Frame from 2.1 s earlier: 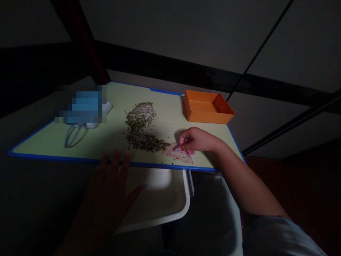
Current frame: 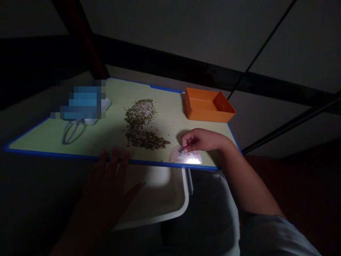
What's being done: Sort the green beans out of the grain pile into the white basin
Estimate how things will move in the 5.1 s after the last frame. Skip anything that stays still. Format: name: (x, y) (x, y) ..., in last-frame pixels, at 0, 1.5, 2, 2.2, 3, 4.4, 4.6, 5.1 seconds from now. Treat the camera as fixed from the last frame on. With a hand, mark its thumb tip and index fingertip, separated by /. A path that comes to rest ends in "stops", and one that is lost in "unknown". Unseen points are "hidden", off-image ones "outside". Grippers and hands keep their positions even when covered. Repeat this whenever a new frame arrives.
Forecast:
pink transparent protractor: (185, 156) (175, 157) (176, 158) (178, 154) (177, 138) (184, 143) stops
right hand: (184, 153)/(187, 150) (175, 152)/(179, 150) (175, 153)/(180, 152) (177, 151)/(181, 149) (177, 133)/(180, 135) (183, 138)/(186, 139) stops

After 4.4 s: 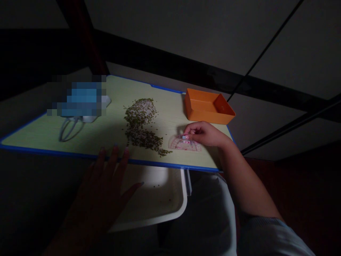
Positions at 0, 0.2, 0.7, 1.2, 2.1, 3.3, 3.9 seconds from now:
pink transparent protractor: (184, 144) (187, 146) (186, 145) (185, 148) (187, 155) stops
right hand: (184, 139)/(186, 139) (187, 141)/(188, 142) (185, 141)/(187, 141) (184, 143)/(186, 143) (185, 152)/(189, 150) stops

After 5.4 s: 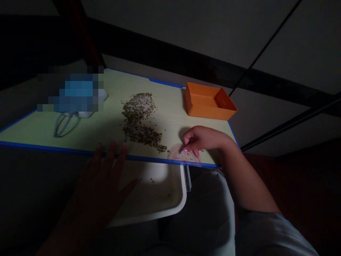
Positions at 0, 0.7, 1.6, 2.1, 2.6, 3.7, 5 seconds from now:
pink transparent protractor: (184, 155) (185, 152) (182, 145) (180, 136) (179, 145) (183, 152) (178, 145)
left hand: (136, 177)/(126, 148) (136, 176)/(125, 148) (139, 170)/(123, 145) (139, 167)/(125, 144) (135, 170)/(126, 145) (137, 174)/(127, 146) (140, 181)/(130, 148)
right hand: (184, 152)/(191, 149) (186, 148)/(192, 146) (181, 143)/(183, 139) (186, 126)/(184, 132) (184, 136)/(182, 139) (187, 141)/(188, 146) (186, 136)/(189, 144)

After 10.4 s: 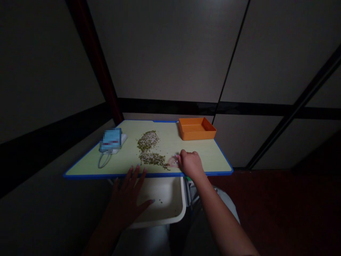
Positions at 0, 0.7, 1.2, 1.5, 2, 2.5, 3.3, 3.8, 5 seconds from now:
pink transparent protractor: (173, 161) (172, 161) (172, 161) (172, 162) (172, 162) (171, 162) (170, 162) (167, 162) (166, 167)
right hand: (178, 156)/(182, 157) (177, 156)/(180, 156) (177, 156)/(180, 157) (176, 157)/(180, 157) (176, 157)/(180, 158) (175, 157)/(179, 157) (174, 157)/(178, 157) (171, 157)/(175, 157) (170, 159)/(173, 160)

